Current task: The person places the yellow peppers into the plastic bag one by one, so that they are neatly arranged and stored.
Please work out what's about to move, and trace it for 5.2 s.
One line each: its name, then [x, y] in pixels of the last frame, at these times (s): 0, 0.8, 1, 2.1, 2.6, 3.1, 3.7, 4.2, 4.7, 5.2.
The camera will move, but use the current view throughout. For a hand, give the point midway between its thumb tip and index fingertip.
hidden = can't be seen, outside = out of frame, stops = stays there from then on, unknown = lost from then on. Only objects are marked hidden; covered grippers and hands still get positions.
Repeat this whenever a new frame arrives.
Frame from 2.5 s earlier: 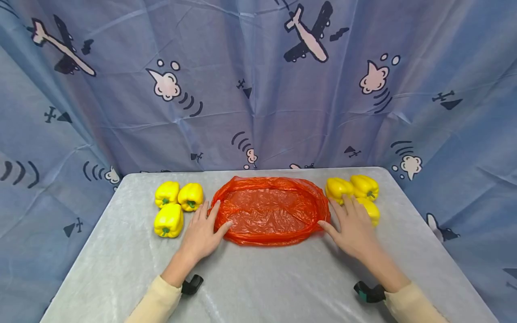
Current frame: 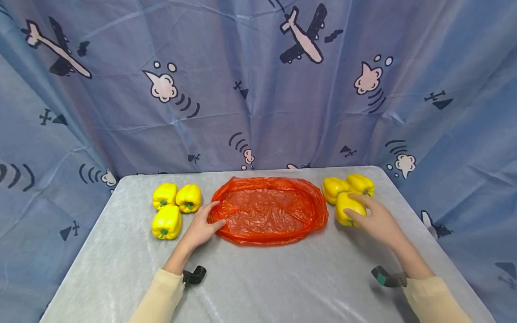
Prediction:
yellow bell pepper: [351, 209] [313, 195] [301, 194] [255, 187] [245, 190] [241, 195] stops
right hand: [354, 201] [319, 188] [306, 187] [260, 180] [251, 182] [246, 185] [250, 184] [264, 181] [293, 178] [323, 176]

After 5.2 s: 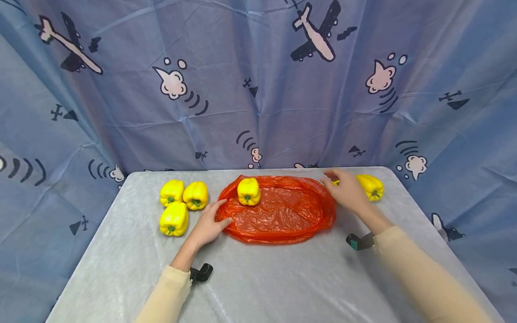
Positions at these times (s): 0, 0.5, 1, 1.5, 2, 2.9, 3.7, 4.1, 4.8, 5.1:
yellow bell pepper: [344, 190] [344, 190] [344, 190] [342, 191] [342, 187] [321, 176] [285, 180] [275, 184] [271, 191] [272, 191]
right hand: [332, 176] [354, 176] [353, 182] [346, 185] [345, 182] [327, 171] [291, 175] [280, 179] [276, 184] [278, 183]

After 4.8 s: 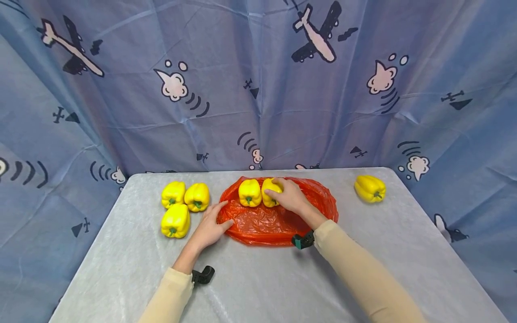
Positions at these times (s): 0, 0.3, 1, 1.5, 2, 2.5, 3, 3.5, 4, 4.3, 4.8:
yellow bell pepper: [370, 188] [370, 188] [370, 188] [370, 188] [370, 188] [370, 188] [370, 188] [369, 189] [369, 190] [368, 191] [359, 187]
right hand: [278, 185] [279, 185] [294, 185] [320, 183] [350, 178] [373, 172] [382, 175] [380, 181] [376, 184] [375, 183] [367, 178]

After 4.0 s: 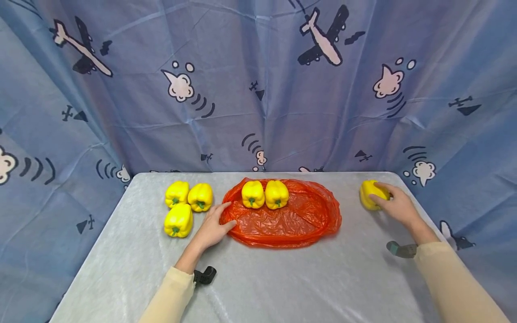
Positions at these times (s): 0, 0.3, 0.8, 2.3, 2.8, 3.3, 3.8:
yellow bell pepper: [373, 195] [373, 195] [364, 191] [305, 189] [299, 193] stops
right hand: [381, 188] [379, 187] [371, 182] [312, 182] [306, 185] [304, 185] [314, 183]

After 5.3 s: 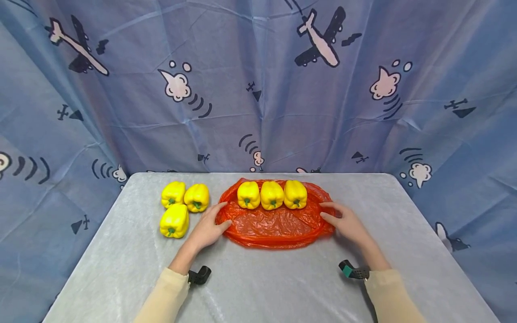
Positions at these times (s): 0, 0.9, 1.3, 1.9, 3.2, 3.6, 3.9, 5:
yellow bell pepper: [174, 221] [174, 221] [176, 220] [176, 221] [218, 211] [242, 210] [258, 209] [288, 215]
left hand: [238, 211] [205, 203] [191, 207] [189, 211] [233, 204] [256, 202] [272, 201] [299, 205]

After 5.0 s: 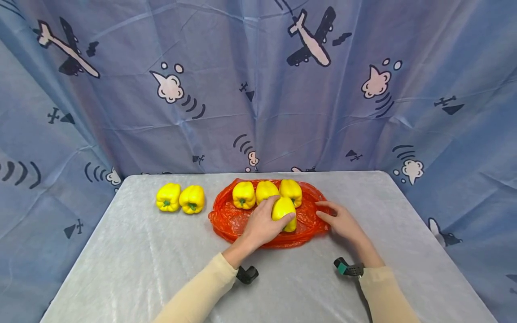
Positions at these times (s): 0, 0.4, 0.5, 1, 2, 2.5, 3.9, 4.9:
yellow bell pepper: [191, 199] [191, 199] [191, 199] [191, 199] [191, 199] [191, 199] [196, 200] [202, 197]
left hand: [294, 203] [298, 205] [297, 206] [297, 207] [262, 196] [227, 185] [209, 191] [216, 189]

